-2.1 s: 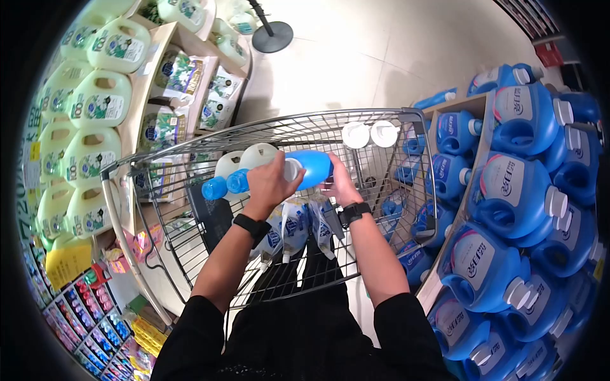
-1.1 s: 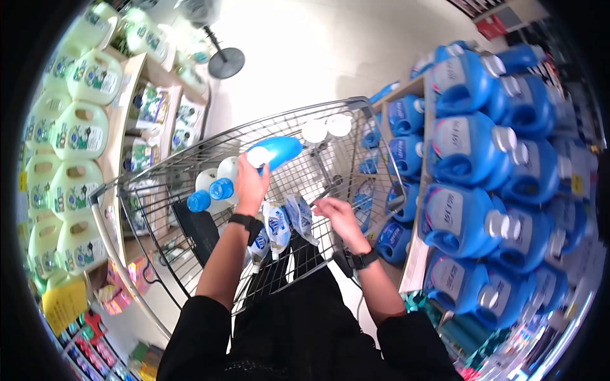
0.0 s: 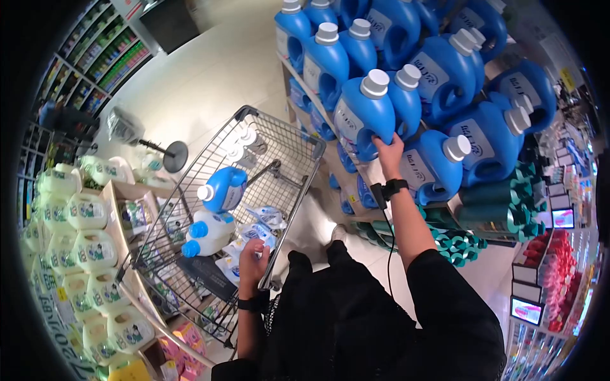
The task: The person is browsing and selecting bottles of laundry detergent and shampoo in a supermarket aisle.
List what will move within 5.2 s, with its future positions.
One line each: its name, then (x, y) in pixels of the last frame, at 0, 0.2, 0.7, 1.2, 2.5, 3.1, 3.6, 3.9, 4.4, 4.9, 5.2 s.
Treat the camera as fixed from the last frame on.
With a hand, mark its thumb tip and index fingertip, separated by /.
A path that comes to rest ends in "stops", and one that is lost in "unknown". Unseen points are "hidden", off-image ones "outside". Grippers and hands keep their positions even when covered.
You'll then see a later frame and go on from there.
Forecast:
blue laundry detergent jug: (365, 114) (363, 112) (404, 159) (355, 221) (324, 229) (303, 207) (313, 189) (309, 207) (302, 224) stops
left hand: (269, 248)/(264, 245) (266, 260)/(260, 255) (299, 240)/(282, 216) (306, 265)/(313, 238) (270, 260)/(289, 249) (269, 242)/(263, 223) (300, 253)/(292, 240) (273, 279)/(271, 275) (240, 278)/(244, 283) (245, 278)/(247, 281) (246, 278)/(249, 282)
right hand: (376, 135)/(379, 134) (380, 127)/(382, 129) (433, 201)/(435, 193) (398, 225)/(410, 230) (358, 222)/(373, 225) (298, 260)/(303, 247) (280, 247)/(274, 231) (383, 241)/(354, 211) (315, 274)/(306, 235) stops

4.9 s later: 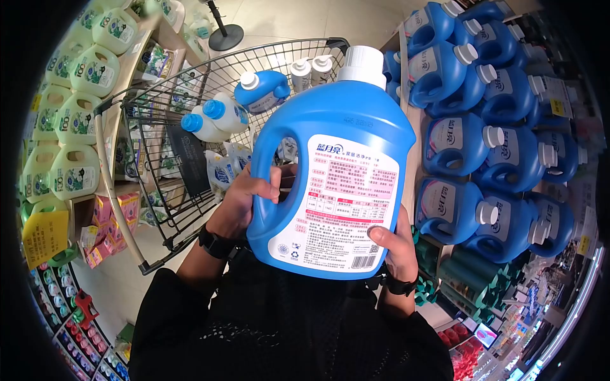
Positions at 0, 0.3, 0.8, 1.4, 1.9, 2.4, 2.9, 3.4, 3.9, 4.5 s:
blue laundry detergent jug: (334, 174) (334, 176) (333, 178) (332, 178) (330, 177) (338, 172) (333, 156) (302, 148) (312, 120) (326, 91)
left hand: (272, 191)/(268, 195) (273, 192)/(269, 198) (273, 194)/(270, 200) (273, 197)/(270, 201) (272, 192)/(267, 197) (278, 177)/(273, 177) (305, 208)/(299, 200) (275, 195)/(268, 185) (306, 159)/(300, 150) (329, 139)/(324, 127)
right hand: (371, 230)/(364, 188) (372, 235)/(365, 190) (370, 239)/(365, 194) (368, 241)/(364, 194) (366, 238)/(362, 192) (363, 240)/(366, 187) (392, 134)/(404, 105) (300, 70)/(327, 76) (287, 41)/(320, 39) (298, 61)/(310, 43)

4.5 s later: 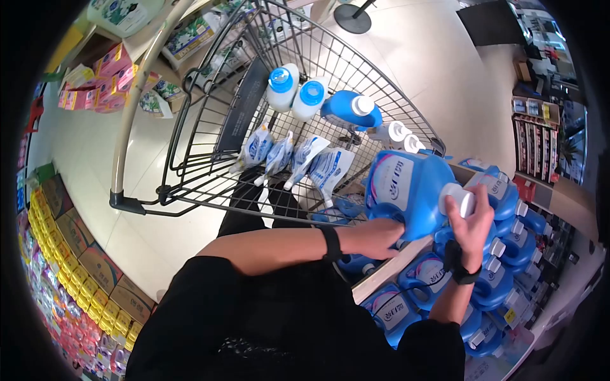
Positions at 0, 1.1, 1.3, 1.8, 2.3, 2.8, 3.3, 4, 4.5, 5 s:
wire shopping cart: (286, 126) (283, 127) (295, 123) (295, 131) (286, 130) (286, 124) (290, 123) (283, 137) (267, 162) (250, 175)
blue laundry detergent jug: (410, 193) (340, 138) (342, 138) (344, 140) (344, 140) (336, 136) (339, 136) (240, 247) stops
left hand: (391, 250)/(393, 233) (263, 204)/(251, 200) (257, 207)/(247, 198) (220, 208)/(227, 197) (226, 205)/(227, 201) (222, 212)/(228, 204) (224, 207)/(229, 203) (219, 206)/(224, 200) (206, 223)/(203, 213) (174, 230)/(173, 222)
right hand: (443, 197)/(460, 192) (352, 148)/(348, 129) (356, 151)/(358, 130) (335, 212)/(337, 214) (348, 154)/(363, 153) (341, 129)/(354, 135) (342, 144)/(364, 145) (312, 217)/(319, 220) (287, 238)/(292, 240) (251, 256)/(256, 259)

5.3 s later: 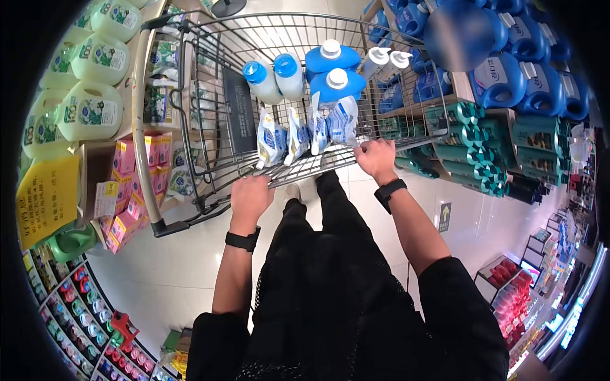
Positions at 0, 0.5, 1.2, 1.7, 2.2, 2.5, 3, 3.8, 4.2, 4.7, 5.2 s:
wire shopping cart: (294, 110) (292, 147) (344, 191) (348, 217) (361, 223) (377, 221) (395, 203) (427, 200) (438, 200) (424, 184) (423, 184)
left hand: (273, 185)/(268, 180) (255, 215)/(251, 212) (259, 247)/(258, 239) (262, 260)/(261, 252) (270, 260)/(271, 251) (279, 252)/(276, 246) (279, 235)/(280, 225) (398, 249)/(375, 246) (397, 250)/(392, 253) (394, 249)/(392, 253) (406, 261)/(403, 268)
right hand: (359, 148)/(363, 151) (344, 194)/(348, 192) (335, 242)/(343, 240) (339, 267)/(342, 265) (352, 273)/(354, 269) (395, 269)/(397, 267) (402, 260)/(399, 263) (431, 259)/(431, 251) (438, 258)/(437, 251) (490, 223)/(491, 218) (495, 192)/(501, 183)

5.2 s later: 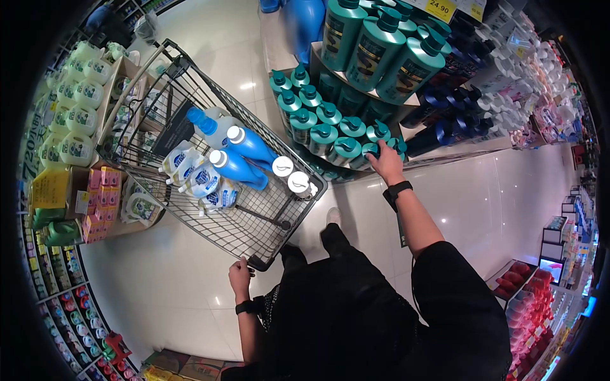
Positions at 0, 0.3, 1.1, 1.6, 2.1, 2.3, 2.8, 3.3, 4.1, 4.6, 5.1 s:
teal Hazeline shampoo bottle: (364, 156) (369, 157) (325, 234) (280, 247) (286, 246) (286, 247) (287, 247) (290, 250) (264, 253) (255, 266) (247, 257)
left hand: (244, 257)/(251, 268) (241, 262)/(244, 273) (315, 295)/(323, 239) (267, 311)/(279, 274) (235, 265)/(278, 244) (236, 268)/(278, 246) (240, 267)/(281, 242) (246, 272)/(285, 248) (242, 316)/(288, 279) (202, 310)/(290, 293) (208, 306)/(283, 275)
right hand: (371, 156)/(380, 142) (374, 162)/(383, 153) (315, 192)/(333, 186) (307, 233)/(248, 200) (322, 213)/(245, 203) (322, 216)/(246, 206) (326, 212)/(247, 207) (331, 219)/(250, 212) (267, 242)/(259, 211) (264, 249)/(250, 218) (262, 229)/(253, 201)

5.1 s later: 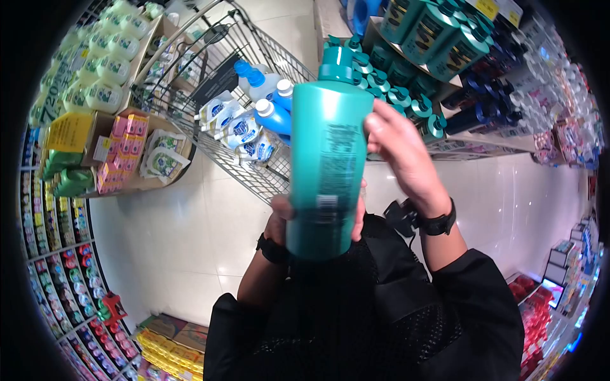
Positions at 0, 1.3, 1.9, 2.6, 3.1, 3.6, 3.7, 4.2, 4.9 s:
wire shopping cart: (240, 105) (259, 127) (266, 124) (258, 111) stops
teal Hazeline shampoo bottle: (327, 162) (314, 152) (327, 163) (329, 155) (329, 155) (329, 155) (329, 155) (329, 155) hidden
teal Hazeline shampoo bottle: hidden hidden hidden (388, 110) (398, 109) (400, 120) (410, 124) (461, 131) (382, 142)
left hand: (279, 206)/(361, 186) (299, 208)/(296, 207) (299, 207)/(297, 208) (305, 197)/(301, 191) (375, 151)/(371, 135) (392, 139)/(384, 112) (399, 150)/(395, 122) (433, 194)/(429, 159) (352, 168)/(370, 173)
right hand: (370, 115)/(351, 101) (318, 147)/(328, 133) (326, 162)/(334, 150) (360, 149)/(364, 148) (394, 116)/(404, 107) (399, 126)/(407, 117) (417, 126)/(425, 118) (481, 92)/(462, 88) (429, 114)/(346, 105)

